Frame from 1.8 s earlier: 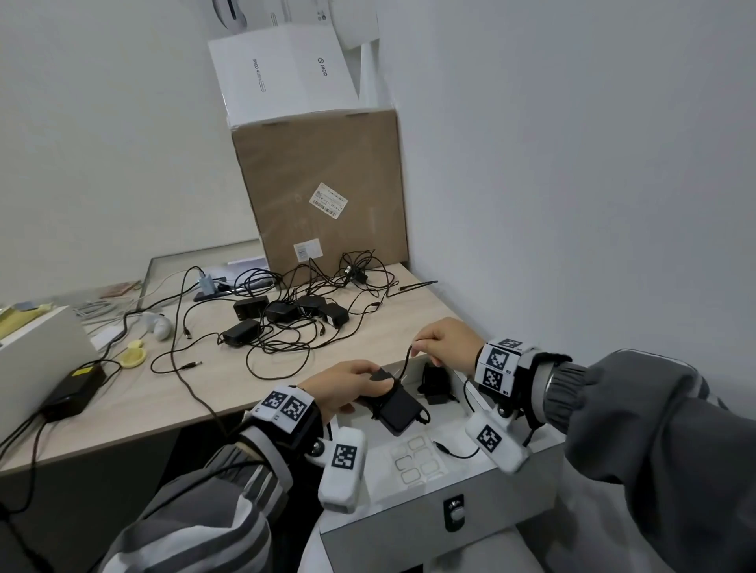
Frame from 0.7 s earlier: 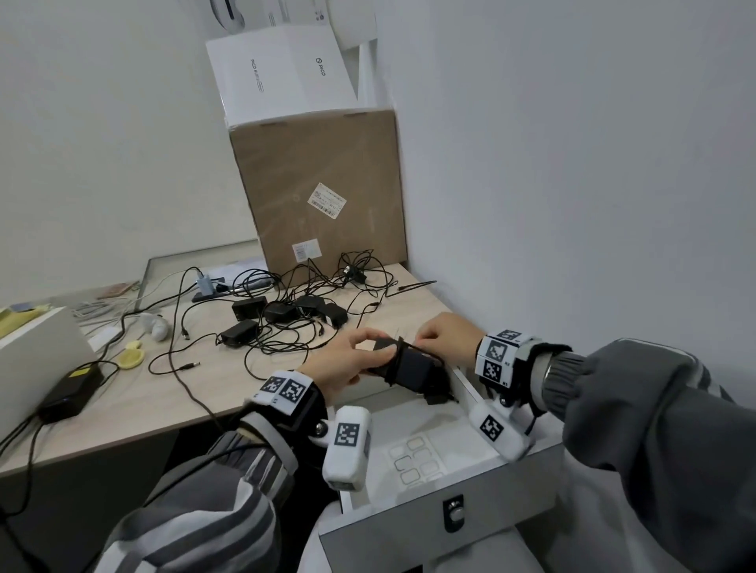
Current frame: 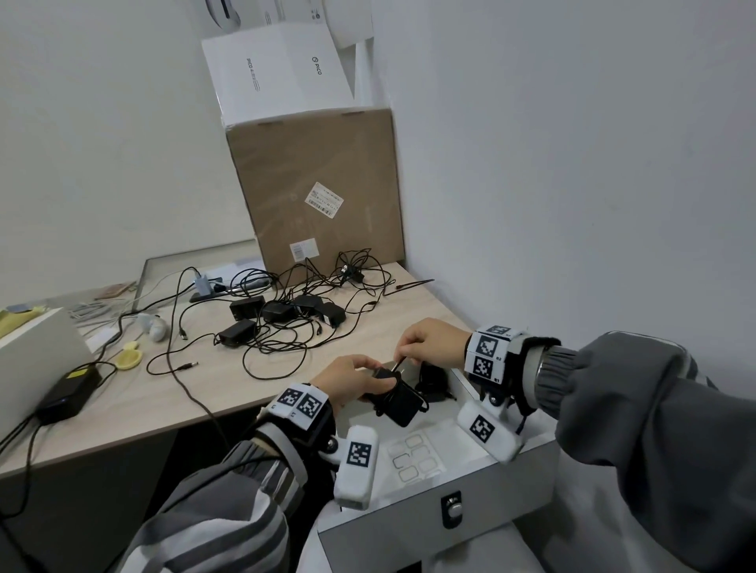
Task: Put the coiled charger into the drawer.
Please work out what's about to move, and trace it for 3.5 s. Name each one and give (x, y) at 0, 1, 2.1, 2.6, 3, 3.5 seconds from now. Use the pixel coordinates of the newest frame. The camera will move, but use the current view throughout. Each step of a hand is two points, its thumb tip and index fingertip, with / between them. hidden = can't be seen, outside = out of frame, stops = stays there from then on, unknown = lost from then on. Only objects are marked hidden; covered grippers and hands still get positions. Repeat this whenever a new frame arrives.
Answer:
black charger with cable: (398, 399) (402, 338) (368, 326) (391, 347) (392, 356) (411, 345)
left hand: (393, 380)/(385, 371) (383, 330)/(390, 327) (352, 332)/(359, 337) (374, 347)/(389, 352) (377, 347)/(386, 357) (406, 349)/(399, 342)
right hand: (401, 348)/(395, 358) (397, 362)/(394, 373) (378, 357)/(383, 365) (388, 371)/(391, 328) (391, 375)/(388, 332) (416, 325)/(413, 346)

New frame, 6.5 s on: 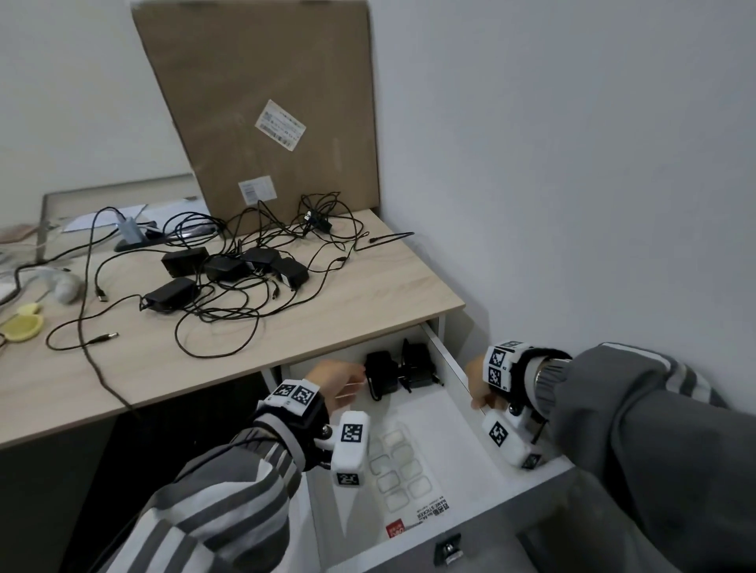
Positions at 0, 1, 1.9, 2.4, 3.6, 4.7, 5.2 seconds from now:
black charger with cable: (291, 272) (291, 272) (293, 219) (371, 234) (336, 287) (315, 306) (340, 308)
left hand: (362, 376)/(368, 372) (256, 291)/(266, 288) (243, 314)/(251, 305) (239, 304)/(258, 299) (335, 283)/(346, 284) (320, 310)/(325, 310) (348, 317)/(336, 305)
right hand: (477, 404)/(484, 401) (310, 274)/(318, 280) (285, 234)/(292, 235) (358, 256)/(366, 248) (344, 310)/(349, 275) (365, 321)/(347, 309) (359, 326)/(358, 328)

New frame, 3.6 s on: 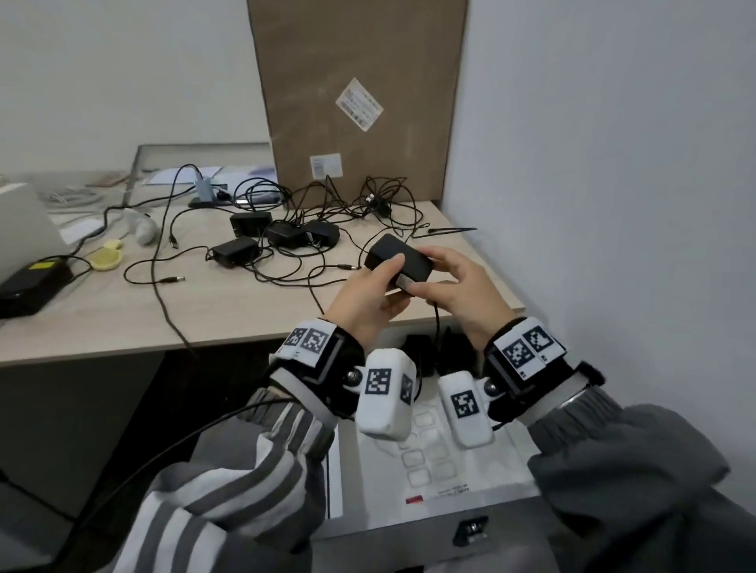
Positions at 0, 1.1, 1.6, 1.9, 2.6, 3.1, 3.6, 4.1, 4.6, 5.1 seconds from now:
black charger with cable: (398, 261) (372, 279) (396, 285) (397, 285) (390, 286) (387, 285) (386, 272) (428, 306) (411, 303) (414, 326)
left hand: (400, 256)/(409, 260) (377, 283)/(380, 285) (404, 295)/(392, 282) (420, 302)/(402, 286) (404, 301)/(395, 291) (399, 291)/(394, 287) (382, 279)/(388, 274) (425, 311)/(429, 307) (416, 320)/(418, 299) (413, 306)/(421, 312)
right hand: (406, 284)/(415, 250) (421, 302)/(405, 287) (414, 306)/(413, 307) (413, 311)/(423, 314) (417, 309)/(415, 302) (411, 316)/(418, 302) (424, 306)/(427, 307) (445, 309)/(438, 304) (440, 306)/(431, 289) (437, 306)/(430, 295)

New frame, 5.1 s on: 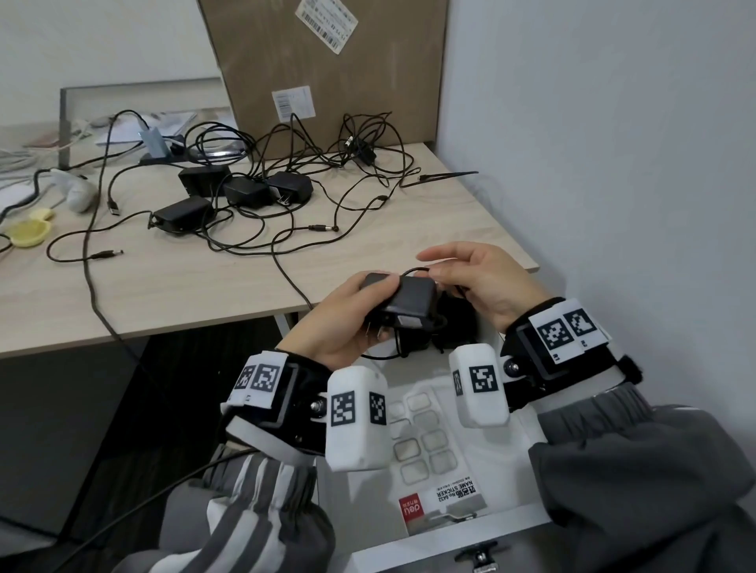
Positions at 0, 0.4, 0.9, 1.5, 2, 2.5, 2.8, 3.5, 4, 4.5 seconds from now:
black charger with cable: (399, 300) (383, 277) (336, 250) (351, 243) (382, 262) (396, 271) (399, 280) (336, 237) (403, 296) (392, 291)
left hand: (396, 276)/(406, 282) (382, 260)/(371, 252) (316, 245)/(326, 251) (329, 239)/(350, 237) (365, 250)/(381, 254) (382, 254)/(395, 255) (391, 262)/(400, 258) (322, 226)/(334, 221) (397, 275)/(400, 271) (392, 272)/(389, 263)
right hand: (427, 274)/(418, 259) (415, 264)/(405, 236) (383, 294)/(368, 281) (385, 289)/(379, 304) (397, 285)/(402, 297) (420, 280)/(413, 267) (424, 276)/(413, 258) (432, 273)/(432, 257) (436, 242)/(439, 246) (421, 242)/(423, 243)

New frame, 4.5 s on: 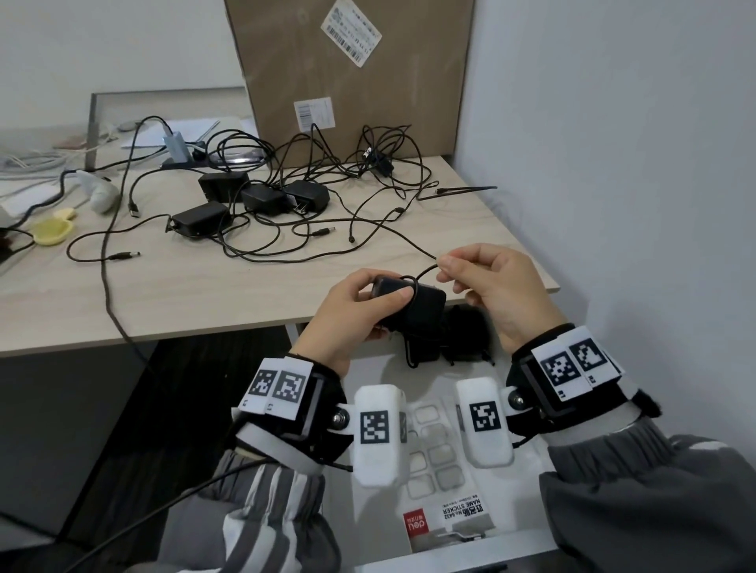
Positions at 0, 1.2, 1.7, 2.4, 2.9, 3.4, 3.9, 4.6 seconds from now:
black charger with cable: (409, 305) (383, 268) (380, 255) (416, 297) (427, 321) (422, 318) (381, 273) (371, 261)
left hand: (409, 286)/(406, 276) (365, 257)/(374, 264) (351, 248)/(379, 253) (405, 270)/(421, 283) (425, 293)/(433, 292) (432, 302)/(432, 286) (386, 253)/(377, 240) (354, 247)/(357, 251)
right hand: (441, 256)/(443, 258) (406, 291)/(396, 297) (405, 304)/(398, 317) (432, 308)/(418, 281) (441, 302)/(451, 286) (442, 292)/(456, 272) (423, 277)/(408, 256) (405, 292)/(387, 280)

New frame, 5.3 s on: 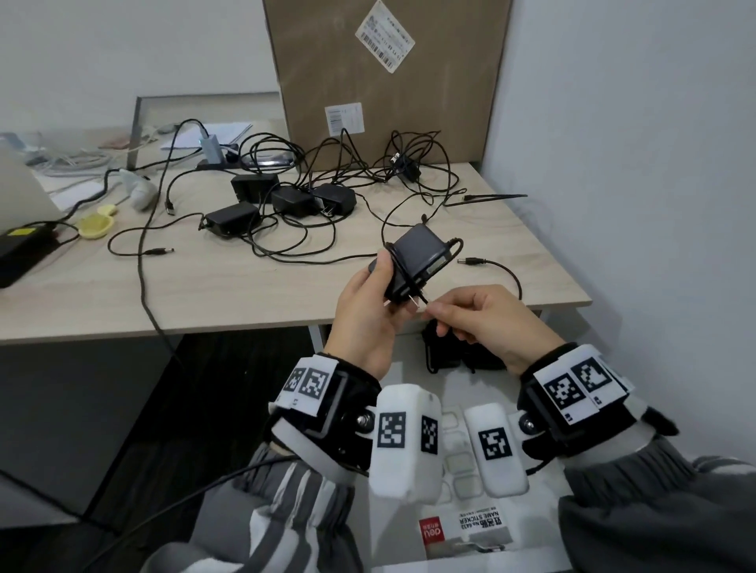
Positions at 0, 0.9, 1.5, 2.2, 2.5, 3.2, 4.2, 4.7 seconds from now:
black charger with cable: (412, 261) (454, 335) (450, 331) (465, 351) (445, 316) (413, 255) (445, 298) (456, 326)
left hand: (383, 250)/(404, 261) (459, 309)/(467, 292) (458, 307)/(461, 285) (460, 334)/(472, 292) (446, 293)/(452, 280) (388, 247)/(399, 251) (430, 272)/(446, 281) (445, 296)/(455, 299)
right hand: (426, 304)/(422, 315) (469, 283)/(478, 273) (475, 265)/(468, 260) (475, 269)/(468, 263) (466, 275)/(452, 267) (429, 300)/(424, 300) (473, 294)/(472, 282) (463, 293)/(449, 274)

